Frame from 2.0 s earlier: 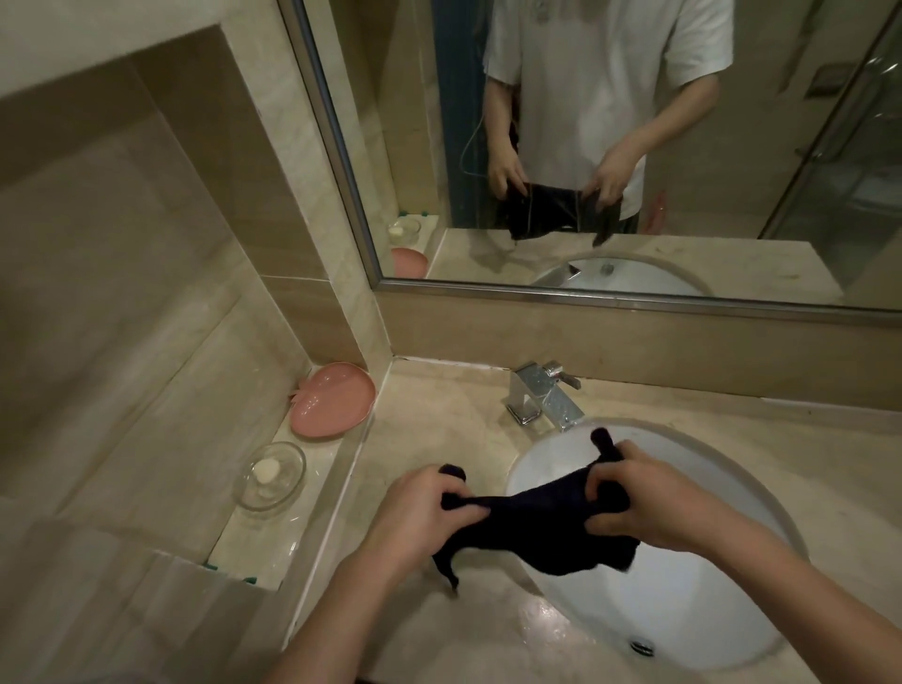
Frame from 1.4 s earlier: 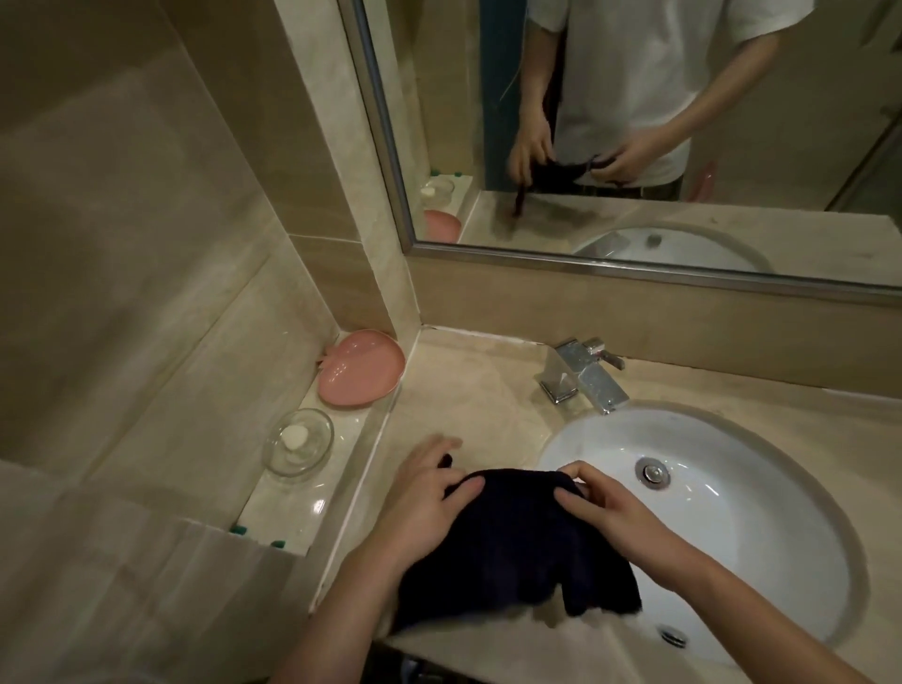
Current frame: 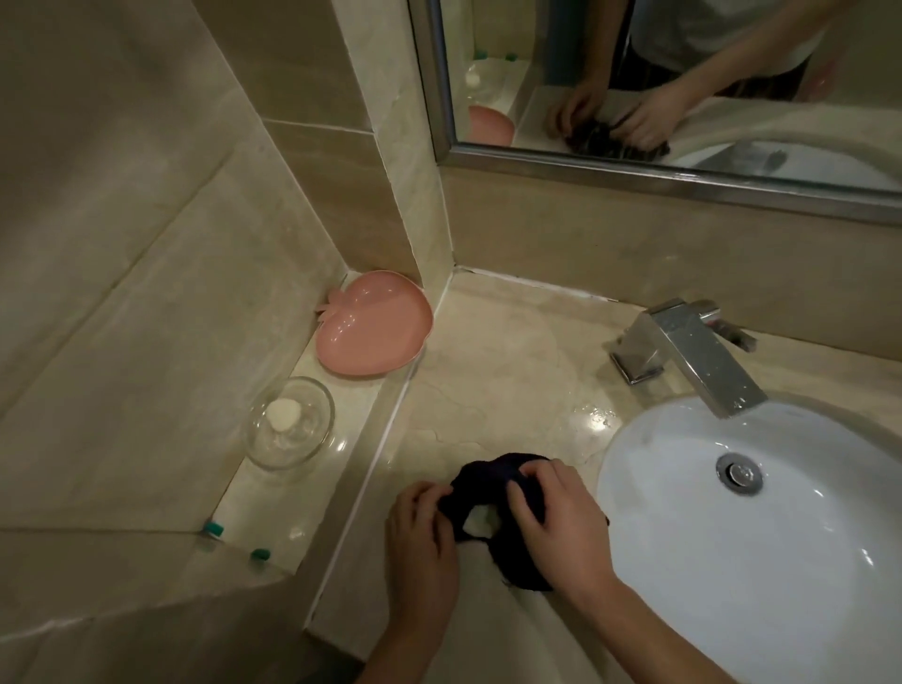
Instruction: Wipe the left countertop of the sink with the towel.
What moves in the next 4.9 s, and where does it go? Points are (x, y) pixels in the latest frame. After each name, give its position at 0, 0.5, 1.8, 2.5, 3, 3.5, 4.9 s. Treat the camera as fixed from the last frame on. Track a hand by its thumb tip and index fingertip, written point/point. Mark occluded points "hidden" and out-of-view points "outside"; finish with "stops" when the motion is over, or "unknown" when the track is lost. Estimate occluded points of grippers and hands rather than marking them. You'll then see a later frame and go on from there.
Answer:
dark navy towel: (510, 508) (524, 380) (539, 448) (521, 456) (485, 590) (397, 535) outside
left hand: (436, 516)/(451, 492) (430, 509)/(435, 482) (438, 505)/(433, 477) (440, 509)/(434, 485) (419, 547)/(423, 518) (343, 640)/(319, 596) outside/(604, 681)
right hand: (515, 486)/(519, 485) (519, 362)/(530, 359) (534, 458)/(540, 445) (517, 461)/(521, 442) (477, 621)/(478, 585) (367, 537)/(385, 505) outside/(650, 678)

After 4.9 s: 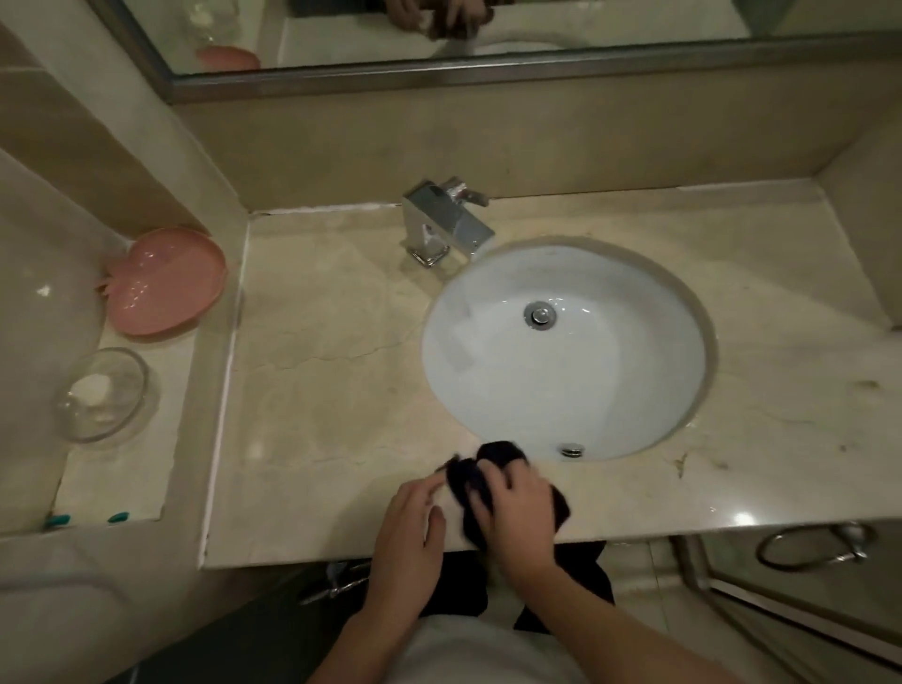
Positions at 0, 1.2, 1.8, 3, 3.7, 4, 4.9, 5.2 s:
dark navy towel: (500, 487) (827, 431) (790, 418) outside (839, 465) (819, 366) (737, 335) (761, 428)
left hand: (435, 506)/(446, 477) (678, 459)/(680, 430) (683, 422)/(683, 415) (689, 388)/(701, 406) (691, 390)/(705, 408) (686, 392)/(695, 407) (696, 376)/(686, 363) (712, 380)/(703, 367)
right hand: (478, 483)/(488, 466) (819, 418)/(820, 407) (778, 406)/(775, 390) outside (819, 461)/(814, 448) (803, 347)/(811, 336) (719, 325)/(722, 316) (735, 423)/(729, 405)

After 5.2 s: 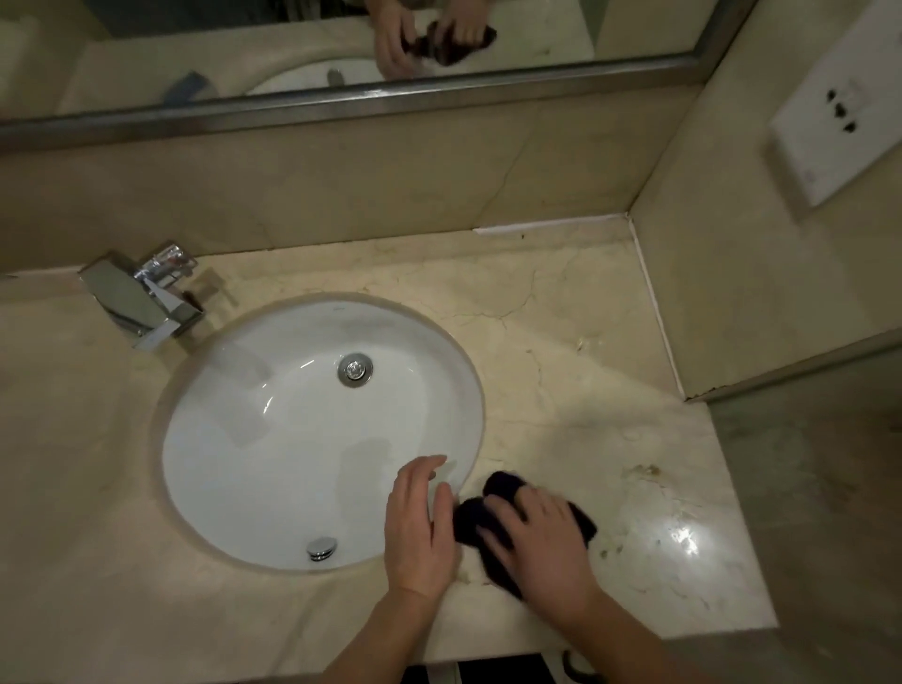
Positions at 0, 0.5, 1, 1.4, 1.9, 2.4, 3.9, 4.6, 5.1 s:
dark navy towel: (517, 529) (578, 424) (586, 349) (583, 281) (587, 270) (460, 302) (510, 288) (451, 268) (365, 272)
left hand: (437, 484)/(445, 460) (457, 458)/(477, 461) (462, 403)/(481, 422) (465, 399)/(485, 418) (464, 400)/(482, 417) (468, 402)/(484, 421) (463, 392)/(484, 411) (174, 450)/(135, 436) (164, 463)/(131, 442)
right hand: (486, 524)/(493, 497) (562, 412)/(575, 396) (577, 331)/(589, 318) (568, 264)/(583, 258) (575, 247)/(594, 244) (442, 289)/(452, 276) (501, 266)/(514, 258) (440, 249)/(462, 244) (351, 258)/(369, 253)

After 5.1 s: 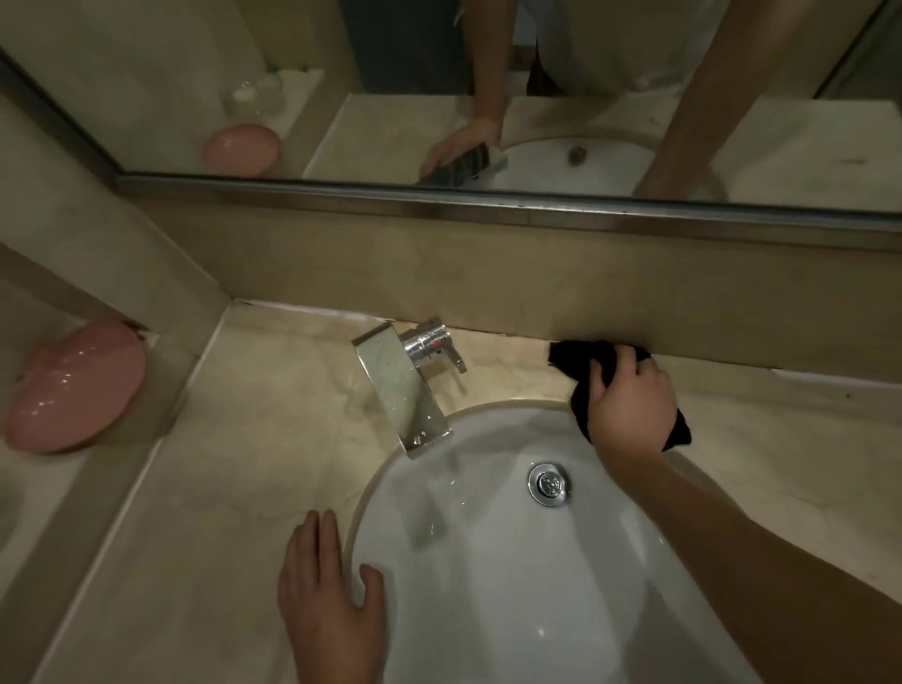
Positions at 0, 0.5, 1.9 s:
dark navy towel: (616, 385) (510, 386) (263, 509)
left hand: (362, 569)/(326, 523) (365, 570)/(332, 520) (235, 603)/(250, 557)
right hand: (602, 366)/(625, 364) (492, 370)/(508, 370) (240, 495)/(254, 470)

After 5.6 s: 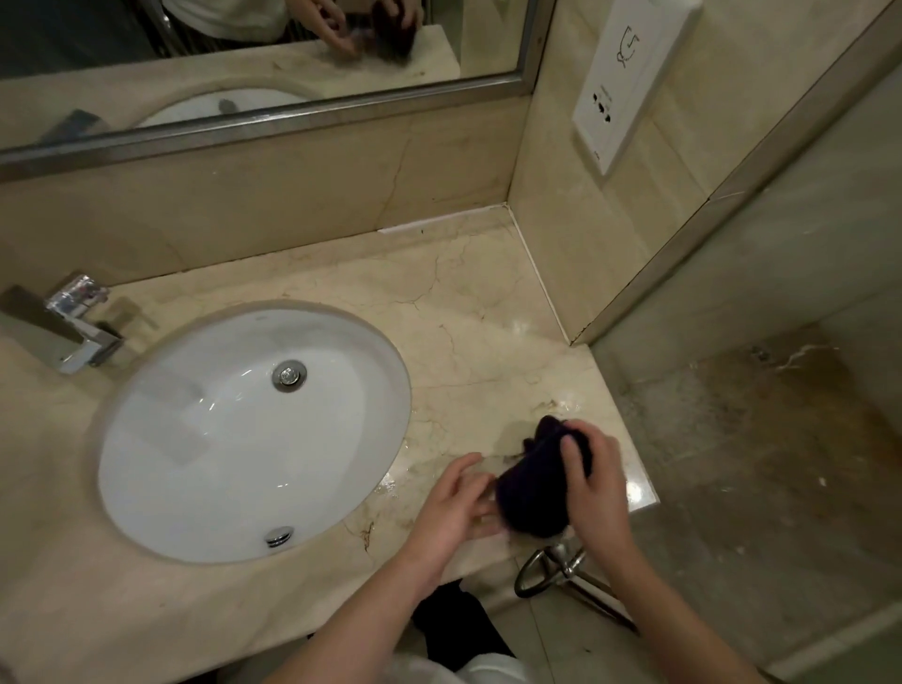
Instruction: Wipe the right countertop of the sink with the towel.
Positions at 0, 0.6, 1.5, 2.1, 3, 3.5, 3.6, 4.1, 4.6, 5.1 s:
dark navy towel: hidden (435, 467) (365, 502) (403, 493) (150, 636) (73, 620) (57, 544) outside outside outside

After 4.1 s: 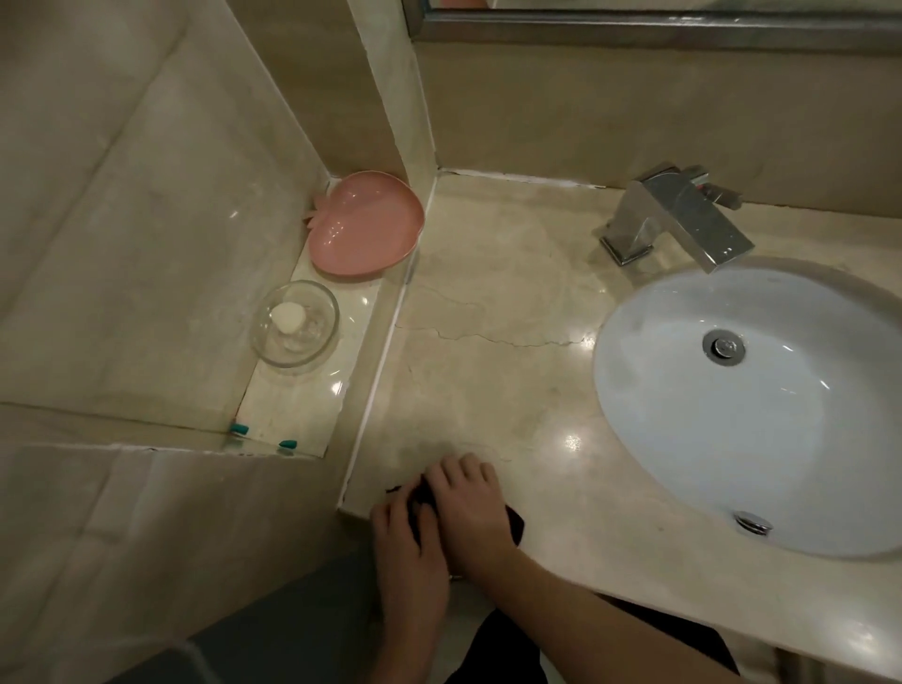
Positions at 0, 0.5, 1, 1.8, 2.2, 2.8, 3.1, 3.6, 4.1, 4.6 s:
dark navy towel: (451, 511) (407, 481) (449, 314) (411, 329) (445, 255) (451, 306) (550, 241) (559, 246) (522, 340) (591, 333)
left hand: (425, 500)/(420, 475) (375, 486)/(377, 459) (390, 492)/(389, 456) (409, 468)/(412, 433) (438, 377)/(448, 355) (441, 376)/(440, 366) stops
right hand: (423, 519)/(431, 495) (395, 481)/(402, 463) (440, 315)/(453, 306) (399, 331)/(407, 326) (438, 251)/(447, 245) (444, 316)/(450, 308) (549, 236)/(558, 234) (561, 242)/(570, 241) (524, 334)/(529, 332) (593, 319)/(601, 319)

